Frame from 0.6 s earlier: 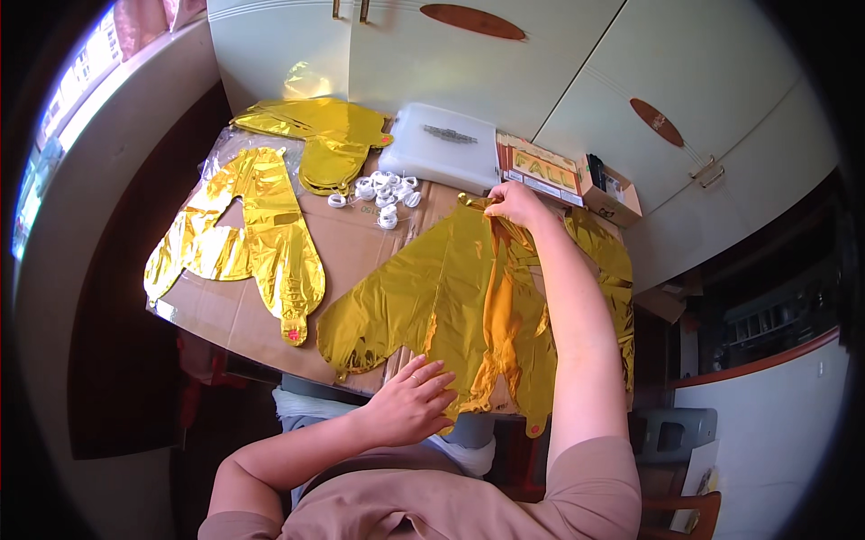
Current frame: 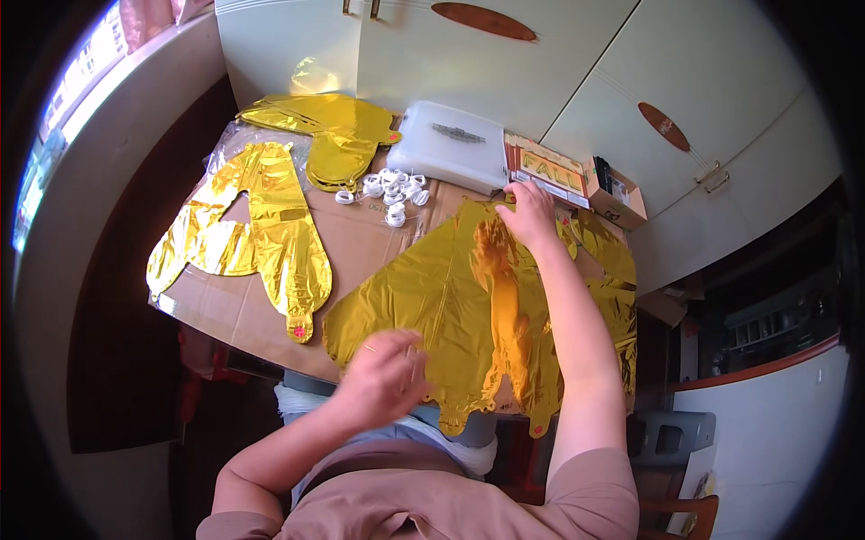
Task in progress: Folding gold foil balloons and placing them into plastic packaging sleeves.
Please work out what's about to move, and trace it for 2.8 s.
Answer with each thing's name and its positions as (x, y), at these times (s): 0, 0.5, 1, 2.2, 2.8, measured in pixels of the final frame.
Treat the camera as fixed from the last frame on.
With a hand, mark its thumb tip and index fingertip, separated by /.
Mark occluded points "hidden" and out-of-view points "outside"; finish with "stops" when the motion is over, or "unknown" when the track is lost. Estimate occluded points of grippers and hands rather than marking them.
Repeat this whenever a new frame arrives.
large gold foil balloon: (462, 304) (465, 307) (470, 313) (488, 313) (489, 315)
left hand: (423, 386)/(424, 358) (372, 333)/(341, 284) (388, 325)/(374, 312) (457, 339)/(463, 299) (453, 343)/(464, 302)
right hand: (496, 207)/(506, 192) (474, 261)/(476, 239) (473, 261)/(474, 238) (458, 245)/(460, 229) (462, 244)/(461, 223)

